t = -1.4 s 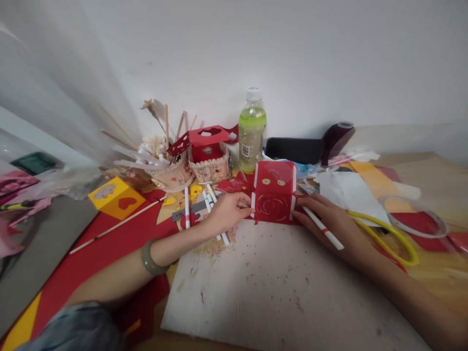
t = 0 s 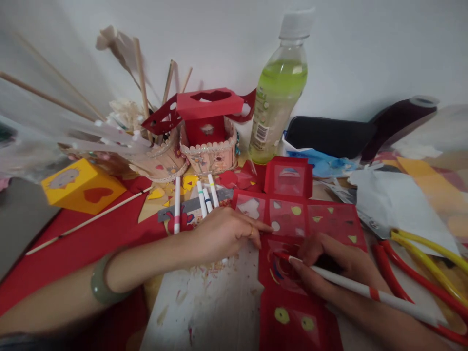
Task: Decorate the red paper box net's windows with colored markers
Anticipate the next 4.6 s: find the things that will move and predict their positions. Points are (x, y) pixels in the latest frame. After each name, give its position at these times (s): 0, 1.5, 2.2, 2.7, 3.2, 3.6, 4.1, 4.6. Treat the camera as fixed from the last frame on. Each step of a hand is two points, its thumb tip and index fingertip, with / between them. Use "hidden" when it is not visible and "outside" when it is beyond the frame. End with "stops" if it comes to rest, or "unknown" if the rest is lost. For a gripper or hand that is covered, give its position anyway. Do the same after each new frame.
red paper box net: (288, 257) (289, 258) (290, 256) (290, 257) (292, 258) (294, 260) (306, 248) (299, 211)
white marker with red band: (362, 290) (369, 295) (378, 294) (381, 291) (408, 278) (451, 315) (432, 269) (410, 250)
left hand: (241, 232)/(258, 251) (244, 232)/(259, 252) (241, 232)/(259, 252) (245, 231)/(260, 251) (246, 231)/(261, 251) (258, 230)/(271, 235) (263, 228)/(266, 232) (264, 219)/(264, 221)
right hand: (289, 261)/(307, 277) (294, 258)/(313, 279) (305, 253)/(329, 275) (306, 251)/(325, 272) (327, 238)/(352, 258) (355, 269)/(338, 266) (363, 237)/(332, 234) (351, 228)/(337, 220)

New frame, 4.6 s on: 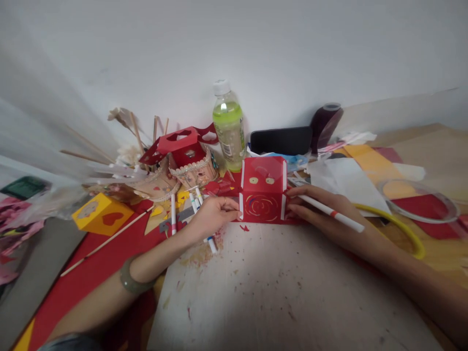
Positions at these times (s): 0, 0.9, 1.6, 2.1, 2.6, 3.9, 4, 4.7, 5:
red paper box net: (263, 201) (264, 242) stops
white marker with red band: (329, 211) (338, 194) (312, 234) (312, 236) (316, 231) (309, 234) stops
left hand: (241, 214)/(242, 215) (237, 232)/(242, 238) stops
right hand: (291, 204)/(287, 202) (290, 203)/(293, 214) (270, 232)/(286, 240) (270, 235)/(284, 242) (272, 227)/(287, 236) (270, 232)/(284, 239) stops

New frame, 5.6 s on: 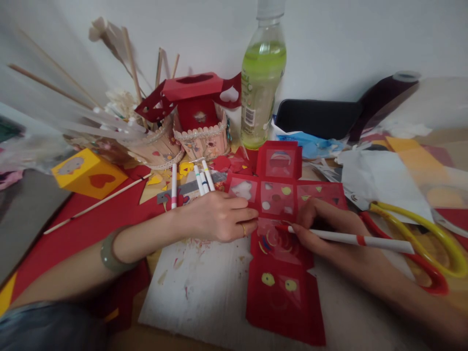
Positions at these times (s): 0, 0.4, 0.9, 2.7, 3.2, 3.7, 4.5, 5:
red paper box net: (280, 236) (280, 236) (280, 236) (282, 188) (283, 190) (281, 237) stops
white marker with red band: (349, 238) (351, 237) (350, 238) (428, 210) (407, 194) (363, 234) (363, 242) (377, 230)
left hand: (252, 221)/(254, 223) (252, 221)/(254, 223) (252, 221)/(255, 223) (252, 197)/(250, 200) (253, 198)/(250, 200) (248, 224)/(249, 223) (246, 229)/(252, 224) (226, 197)/(264, 191)
right hand: (291, 225)/(307, 236) (292, 224)/(309, 235) (292, 227)/(308, 236) (375, 175)/(367, 176) (363, 178)/(372, 173) (300, 220)/(310, 229) (297, 230)/(317, 242) (306, 211)/(322, 220)

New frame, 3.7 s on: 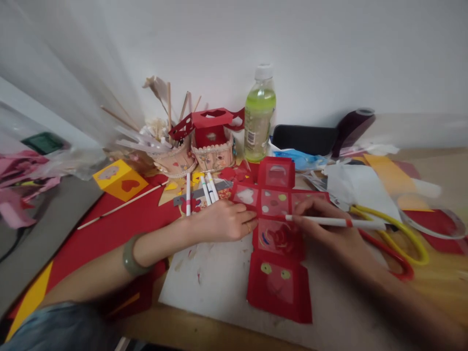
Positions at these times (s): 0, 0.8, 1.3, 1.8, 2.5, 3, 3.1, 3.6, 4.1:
white marker with red band: (335, 222) (337, 229) (346, 220) (326, 231) (326, 231) (354, 216) (360, 213) (353, 206) (367, 226)
left hand: (251, 222)/(252, 223) (249, 225)/(254, 223) (235, 196)/(263, 192) (244, 222)/(255, 222) (242, 222)/(255, 222) (236, 199)/(256, 189) (237, 194)/(258, 177) (262, 208)/(266, 169) (280, 231)/(289, 184)
right hand: (291, 215)/(299, 222) (290, 224)/(305, 233) (296, 209)/(308, 216) (289, 225)/(301, 231) (289, 226)/(302, 231) unknown

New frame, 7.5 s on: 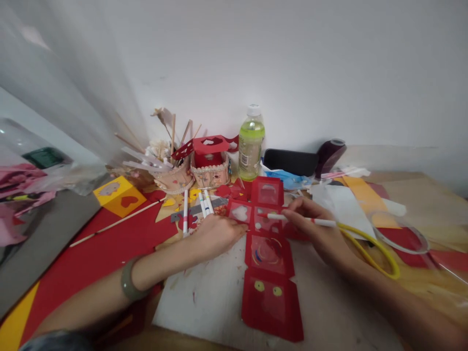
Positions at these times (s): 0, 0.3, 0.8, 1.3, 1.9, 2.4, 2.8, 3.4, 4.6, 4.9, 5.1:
white marker with red band: (303, 219) (304, 222) (298, 237) (296, 237) stops
right hand: (286, 209)/(297, 219) (285, 216)/(297, 222) (282, 231)/(292, 240) (279, 228)/(289, 238) (279, 228)/(289, 239) (278, 229)/(288, 239) (276, 229)/(285, 238) (275, 230)/(285, 240) stops

